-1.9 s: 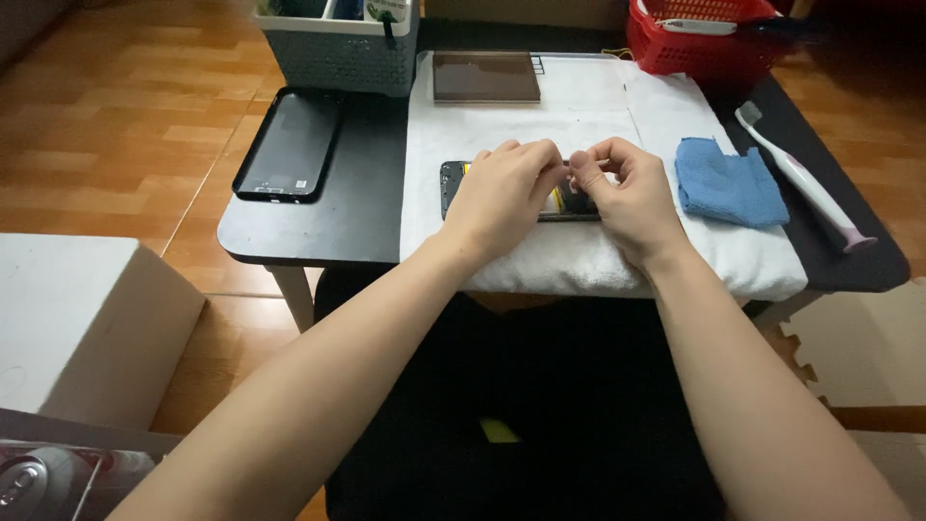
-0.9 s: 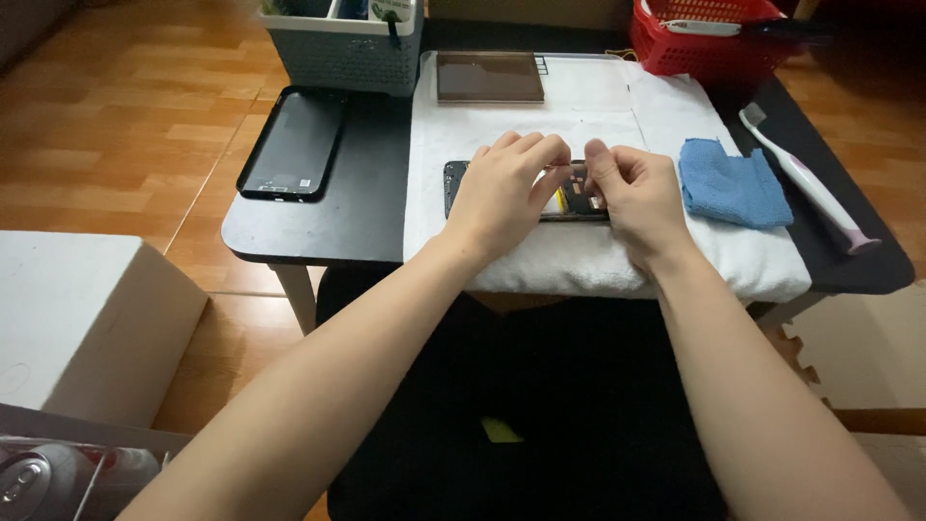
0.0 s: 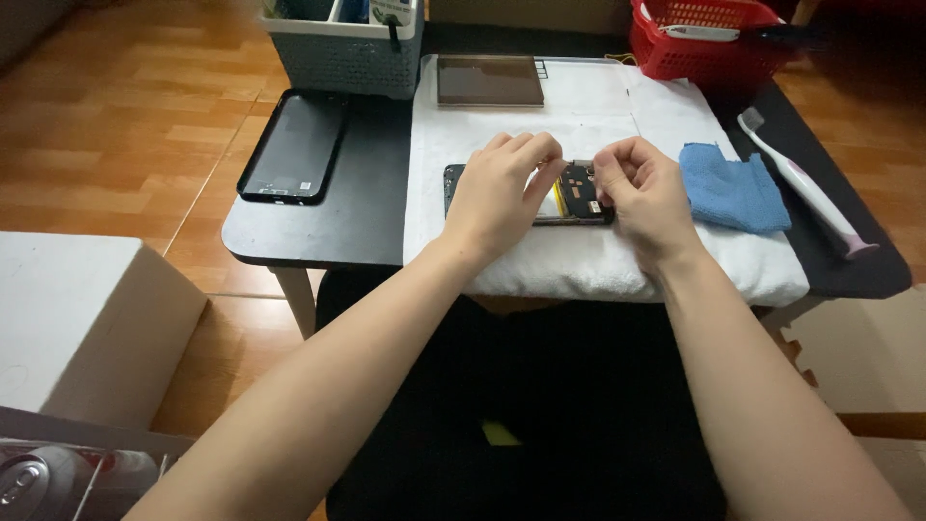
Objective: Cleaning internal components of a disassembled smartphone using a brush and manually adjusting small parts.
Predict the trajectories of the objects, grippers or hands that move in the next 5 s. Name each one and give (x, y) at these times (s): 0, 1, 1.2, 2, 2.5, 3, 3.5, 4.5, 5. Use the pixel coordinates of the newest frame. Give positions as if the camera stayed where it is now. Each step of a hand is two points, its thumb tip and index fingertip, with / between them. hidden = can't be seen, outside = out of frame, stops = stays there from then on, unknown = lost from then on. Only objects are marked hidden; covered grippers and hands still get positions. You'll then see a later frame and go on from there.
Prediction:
small metal precision screwdriver: (587, 164) (609, 176) (610, 177) (606, 185) (605, 184) (607, 181) (588, 141) (560, 83) (557, 87)
left hand: (555, 168)/(560, 167) (419, 112)/(433, 103) (417, 98)/(415, 98) (418, 96)/(413, 101) (462, 98)/(456, 101) (466, 93)/(438, 114) (513, 115)/(518, 94) (503, 109)/(510, 90) (508, 112)/(513, 98)
right hand: (594, 151)/(592, 167) (626, 134)/(631, 162) (626, 133)/(628, 153) (609, 148)/(609, 161) (612, 148)/(609, 161) (604, 142)/(599, 159) (558, 75)/(550, 63) (554, 94)/(538, 71) (551, 89)/(528, 78)

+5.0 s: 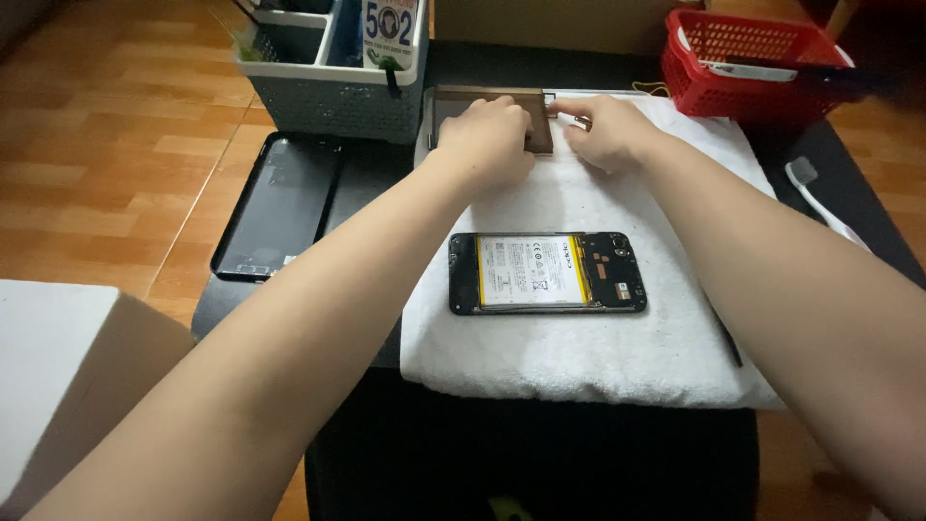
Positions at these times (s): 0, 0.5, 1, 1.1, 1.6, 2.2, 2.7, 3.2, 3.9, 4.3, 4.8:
left hand: (522, 156)/(529, 136) (520, 154)/(530, 134) (512, 155)/(529, 133) (512, 152)/(530, 134) (513, 152)/(529, 134) (511, 156)/(527, 138) (509, 154)/(519, 136) (491, 148)/(501, 133) (488, 150)/(498, 125) (483, 144)/(491, 123) (490, 152)/(492, 117)
right hand: (572, 127)/(545, 110) (566, 127)/(565, 97) (569, 129)/(561, 92) (570, 127)/(563, 89) (570, 126)/(555, 114) (568, 126)/(554, 109) (569, 129)/(554, 105) (569, 133)/(554, 108) (569, 125)/(554, 108) (569, 125)/(554, 108) (567, 127)/(556, 101)

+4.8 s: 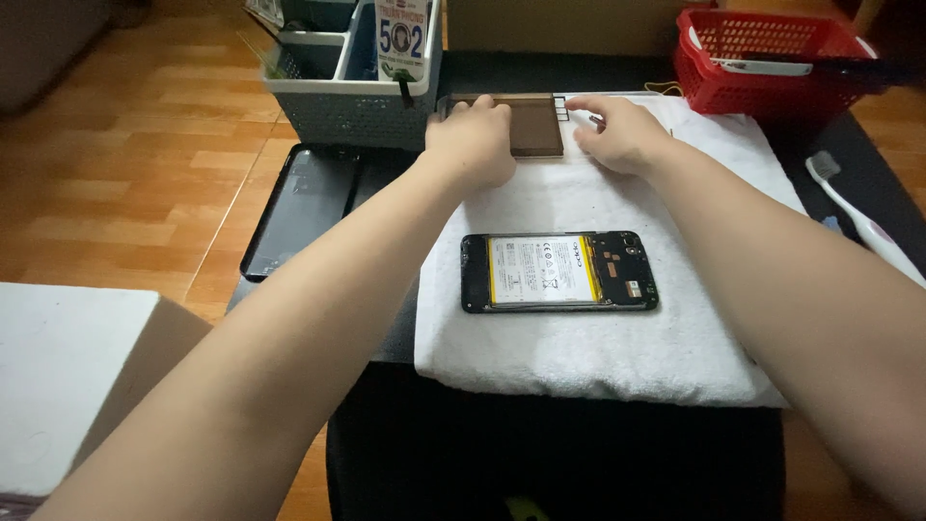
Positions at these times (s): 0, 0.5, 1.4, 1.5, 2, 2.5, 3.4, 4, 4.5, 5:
small metal precision screwdriver: (596, 120) (620, 107) (651, 211) (652, 217) (641, 210) (650, 216) (647, 223) (652, 192) stops
left hand: (502, 157)/(504, 124) (507, 149)/(496, 127) (559, 242)/(549, 220) (559, 239)/(549, 219) (545, 236)/(542, 225) (534, 237)/(541, 229) stops
right hand: (578, 130)/(567, 105) (602, 103)/(597, 98) (667, 158)/(650, 195) (663, 165)/(652, 204) (639, 170)/(648, 202) (658, 171)/(648, 205) (652, 173)/(644, 210) (627, 181)/(649, 218) (638, 183)/(640, 219) (644, 188)/(639, 214)

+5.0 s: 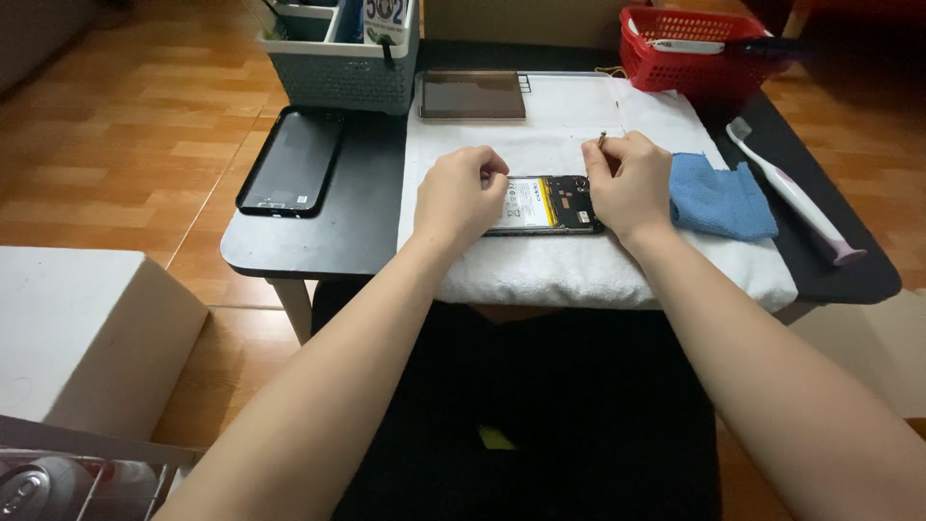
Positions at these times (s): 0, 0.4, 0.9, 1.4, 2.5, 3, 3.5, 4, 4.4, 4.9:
small metal precision screwdriver: (600, 143) (601, 143) (613, 152) (606, 149) (590, 167) stops
right hand: (592, 142)/(589, 166) (591, 145)/(585, 159) (594, 155)/(602, 149) (592, 172)/(602, 177) (584, 146)/(604, 163) (580, 144)/(600, 172) (584, 155)/(604, 159) (589, 147)/(600, 163) (595, 164)/(588, 152) (585, 153)/(583, 140)

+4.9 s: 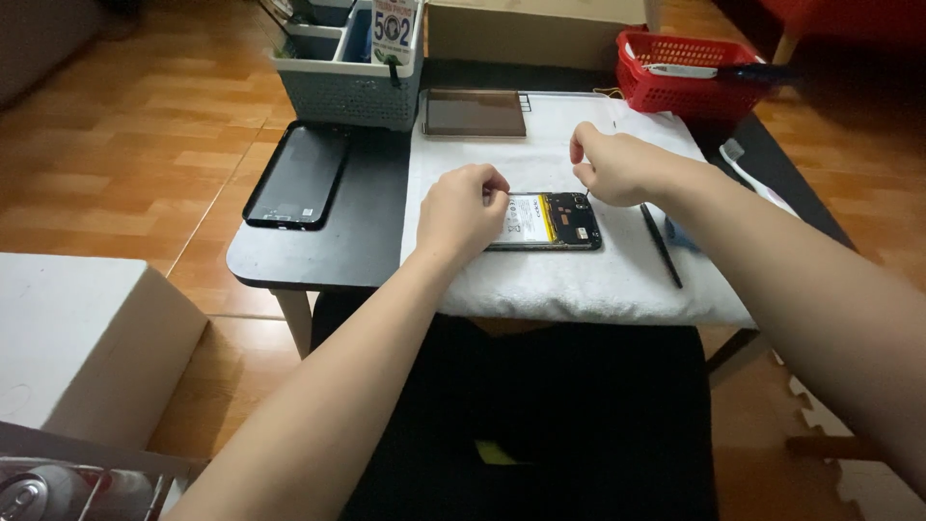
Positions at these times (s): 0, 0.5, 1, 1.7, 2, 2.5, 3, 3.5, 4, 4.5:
right hand: (586, 169)/(584, 157) (588, 182)/(582, 165) (584, 177)/(585, 160) (583, 174)/(583, 157) (592, 184)/(589, 162) (587, 169)/(595, 175) (597, 185)/(585, 180) (592, 193)/(588, 194) (591, 197)/(582, 196) (593, 198)/(594, 194)

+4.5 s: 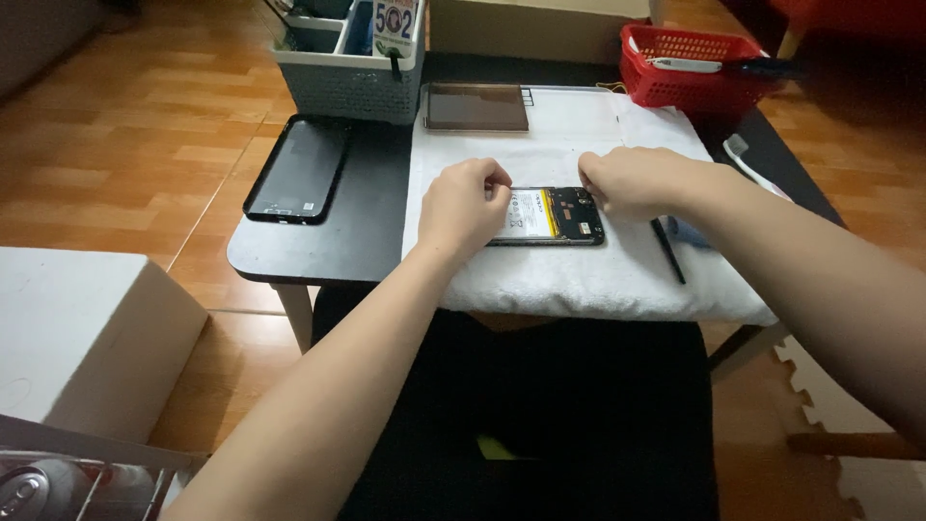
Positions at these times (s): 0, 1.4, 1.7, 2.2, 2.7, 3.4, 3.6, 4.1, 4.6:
left hand: (499, 186)/(507, 183) (499, 127)/(506, 129) (512, 117)/(516, 121) (517, 108)/(522, 115) (511, 159)/(504, 170) (498, 145)/(484, 171) (501, 147)/(486, 173) (497, 147)/(481, 172) (494, 152)/(487, 166)
right hand: (596, 192)/(596, 188) (580, 146)/(563, 147) (592, 154)/(573, 152) (601, 92)/(575, 95) (502, 52)/(486, 53) (483, 123)/(477, 124) (488, 129)/(482, 131) (464, 58)/(462, 63) (521, 35)/(523, 42)

